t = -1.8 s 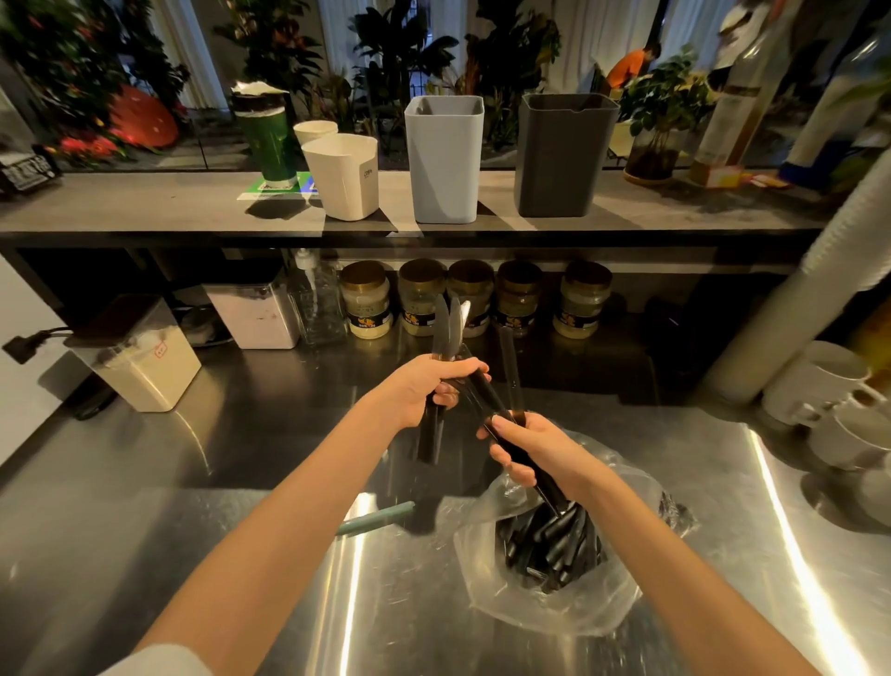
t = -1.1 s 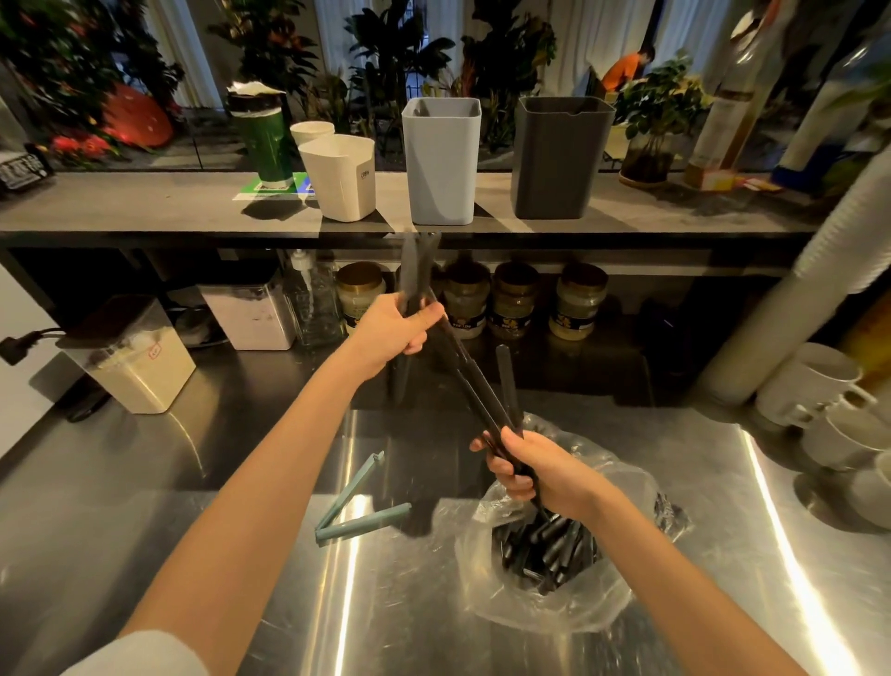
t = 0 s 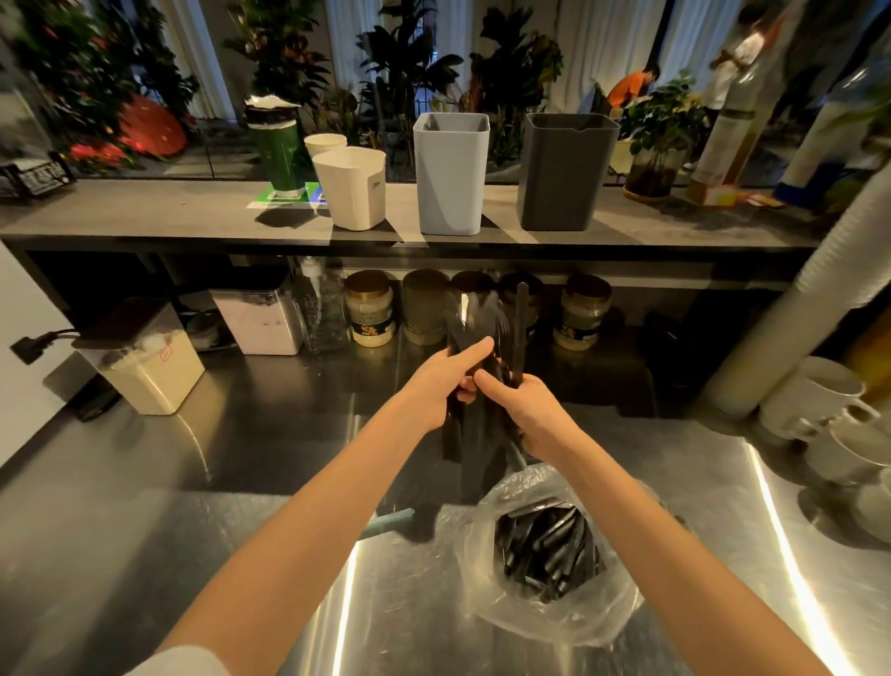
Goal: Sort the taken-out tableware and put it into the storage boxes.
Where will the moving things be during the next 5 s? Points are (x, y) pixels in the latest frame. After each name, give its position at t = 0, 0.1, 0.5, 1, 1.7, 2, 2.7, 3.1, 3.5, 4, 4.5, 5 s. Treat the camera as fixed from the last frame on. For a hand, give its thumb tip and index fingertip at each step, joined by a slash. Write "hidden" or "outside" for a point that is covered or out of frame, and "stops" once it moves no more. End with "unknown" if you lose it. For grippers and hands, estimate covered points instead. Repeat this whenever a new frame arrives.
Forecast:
bunch of black plastic knives: (471, 374) (464, 361) (443, 337) (442, 328) (438, 321) (441, 328) (444, 303) (439, 248) (440, 198) (450, 141) (457, 14) (470, 23)
single black plastic knife: (507, 379) (524, 378) (493, 393) (491, 386) (488, 376) (485, 374) (477, 347) (489, 295) (479, 191) (485, 129) (499, 8) hidden
single black plastic knife: (518, 362) (533, 368) (500, 386) (491, 398) (493, 370) (495, 366) (486, 339) (500, 290) (485, 183) (489, 124) outside (509, 18)
left hand: (494, 343)/(494, 359) (478, 332)/(483, 345) (443, 300)/(446, 303) (450, 287)/(450, 295) (451, 298)/(456, 312) (455, 301)/(460, 314) (452, 282)/(454, 290) (448, 230)/(451, 239) (448, 188)/(446, 188) (458, 139)/(464, 143) (461, 3)/outside (478, 16)/(472, 16)
right hand: (473, 373)/(461, 381) (489, 366)/(477, 380) (470, 370)/(454, 401) (490, 366)/(452, 388) (453, 379)/(452, 389) (462, 371)/(451, 392) (458, 348)/(441, 368) (472, 284)/(462, 312) (444, 208)/(448, 209) (440, 157)/(448, 160) (463, 16)/(455, 28) (476, 30)/(472, 41)

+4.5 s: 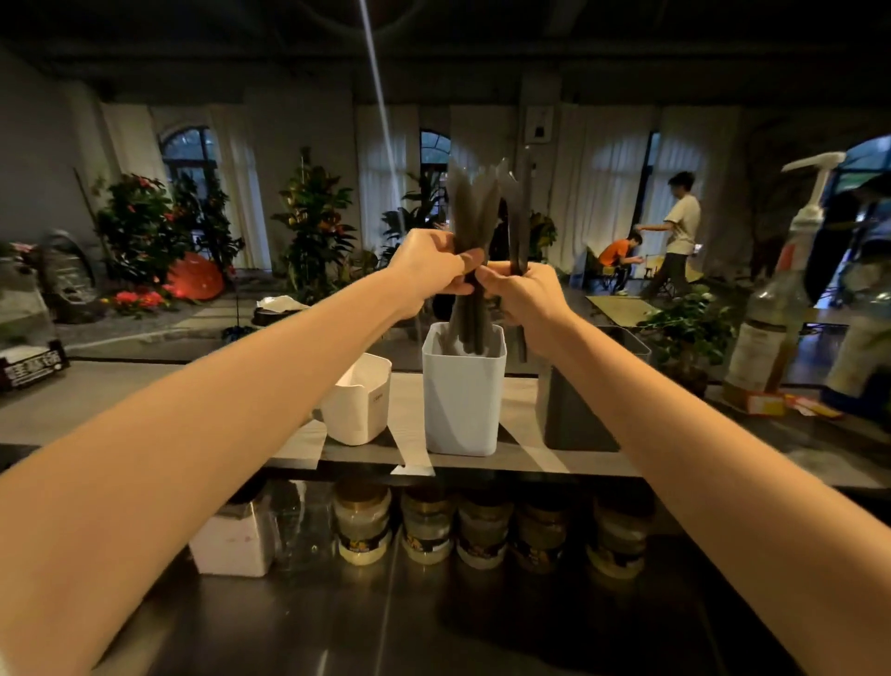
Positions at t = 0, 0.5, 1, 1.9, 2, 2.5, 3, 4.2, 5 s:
bunch of black plastic knives: (472, 261) (483, 257) (467, 311) hidden hidden hidden hidden hidden hidden
single black plastic knife: (517, 258) hidden hidden (526, 356) (532, 376) (529, 394) (536, 302) hidden hidden
single black plastic knife: (523, 251) (524, 254) (502, 302) (522, 338) (531, 358) (579, 413) (651, 379) (537, 367) (479, 331)
left hand: (477, 253)/(476, 246) (493, 253)/(486, 250) (476, 314)/(462, 319) (499, 303)/(507, 316) (513, 330)/(521, 334) (507, 337)/(505, 310) (487, 259)/(488, 255) (491, 347)/(481, 350) (470, 339)/(462, 340)
right hand: (478, 265)/(470, 272) (491, 263)/(487, 271) (474, 318)/(473, 326) (508, 339)/(492, 345) (516, 361)/(498, 365) (557, 412)/(534, 416) (654, 367)/(620, 378) (593, 379)/(592, 379) (474, 311)/(483, 307)

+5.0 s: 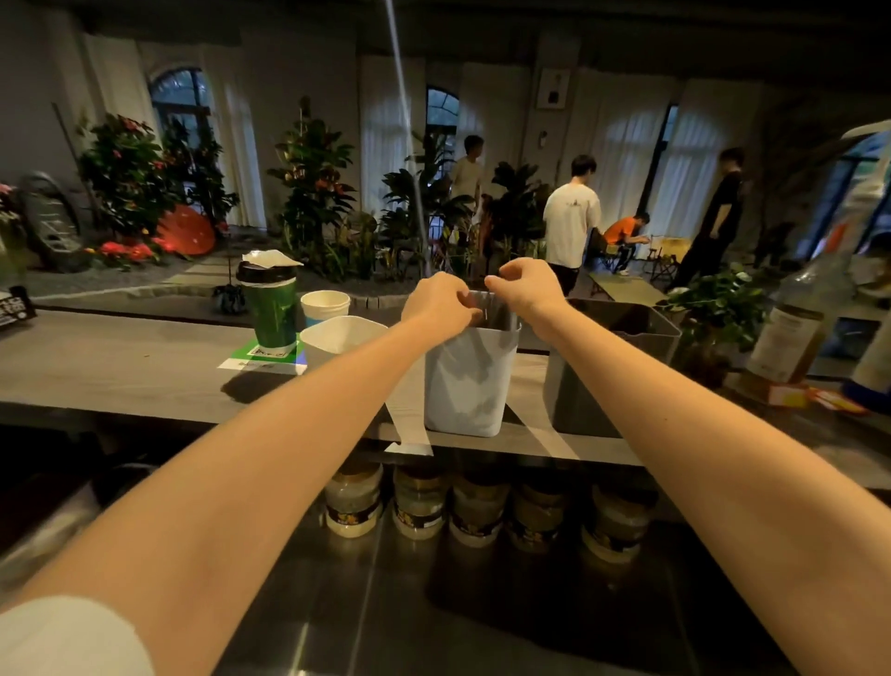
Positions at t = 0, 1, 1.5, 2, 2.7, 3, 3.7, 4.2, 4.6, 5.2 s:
left hand: (479, 309)/(471, 309) outside outside outside outside outside outside outside outside outside
right hand: (487, 277)/(496, 273) outside outside outside outside outside outside outside outside outside

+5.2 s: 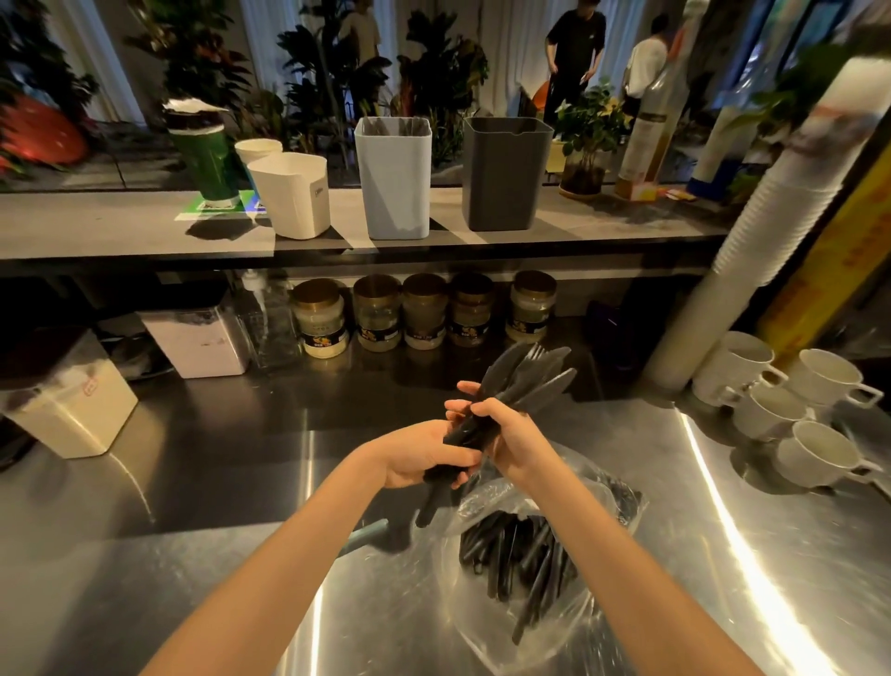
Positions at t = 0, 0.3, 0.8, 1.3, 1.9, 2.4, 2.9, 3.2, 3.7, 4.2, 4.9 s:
bunch of black plastic cutlery, mostly knives: (487, 422) (486, 426) (499, 437) (526, 452) (500, 454) (518, 428) (501, 431) (505, 429) (552, 382) (540, 382) (529, 375)
small bunch of black plastic forks: hidden hidden hidden (453, 427) (441, 427) (448, 430) (453, 449) (456, 460) (433, 442) (454, 436) (436, 391)
left hand: (481, 463)/(485, 457) (467, 433)/(483, 446) (471, 435)/(487, 451) (468, 401)/(475, 419) (462, 395)/(464, 413) (458, 407)/(453, 425) (477, 438)/(454, 414) (462, 417)/(440, 426) (432, 400)/(440, 410) (452, 389)/(458, 397) (440, 359)/(450, 373)
right hand: (470, 408)/(456, 391) (473, 404)/(454, 386) (486, 427)/(464, 404) (494, 448)/(493, 451) (473, 441)/(460, 443) (498, 410)/(494, 416) (461, 408)/(471, 409) (477, 412)/(477, 418) (555, 353)/(540, 362) (544, 344)/(535, 350) (506, 354)/(501, 357)

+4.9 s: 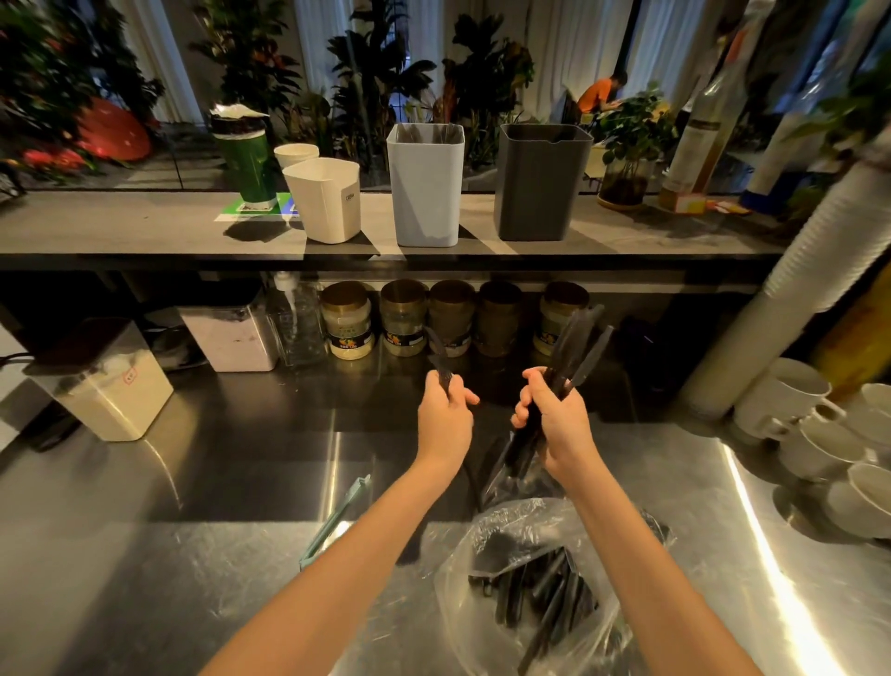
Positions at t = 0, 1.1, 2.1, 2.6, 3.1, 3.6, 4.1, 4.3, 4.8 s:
bunch of black plastic cutlery, mostly knives: (550, 397) (476, 341) (385, 126) (419, 37) (424, 127) (427, 131) stops
small bunch of black plastic forks: (452, 407) (437, 288) (345, 108) (391, 1) (370, 139) (435, 83) (524, 113) (543, 115) (564, 37)
left hand: (459, 374)/(467, 389) (481, 284)/(485, 290) (383, 91)/(378, 97) (428, 3)/(423, 3) (420, 102)/(393, 118) (433, 30)/(450, 49) (524, 71)/(554, 102) (550, 68)/(556, 89) (579, 11)/(571, 9)
right hand: (528, 373)/(522, 376) (463, 335)/(447, 332) (379, 138)/(364, 132) (421, 56)/(407, 50) (420, 114)/(435, 100) (450, 97)/(427, 124) (516, 136)/(500, 148) (538, 138)/(530, 153) (555, 81)/(558, 78)

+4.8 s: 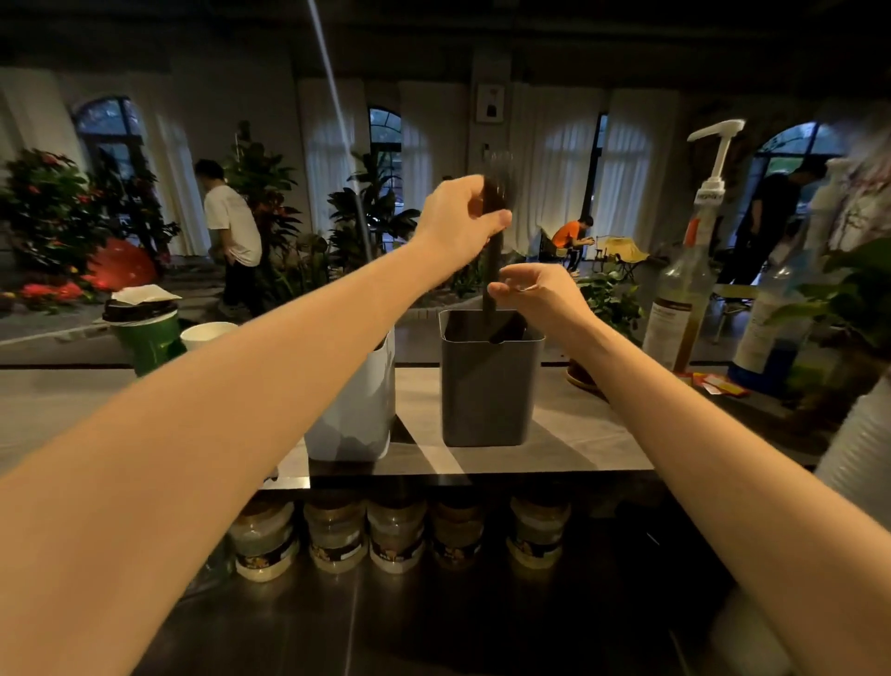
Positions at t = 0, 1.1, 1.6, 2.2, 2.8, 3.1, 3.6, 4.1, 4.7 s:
left hand: (506, 215)/(498, 211) (483, 657)/outside outside outside outside outside outside outside outside
right hand: (488, 281)/(495, 274) (516, 675)/outside outside outside outside outside outside outside outside

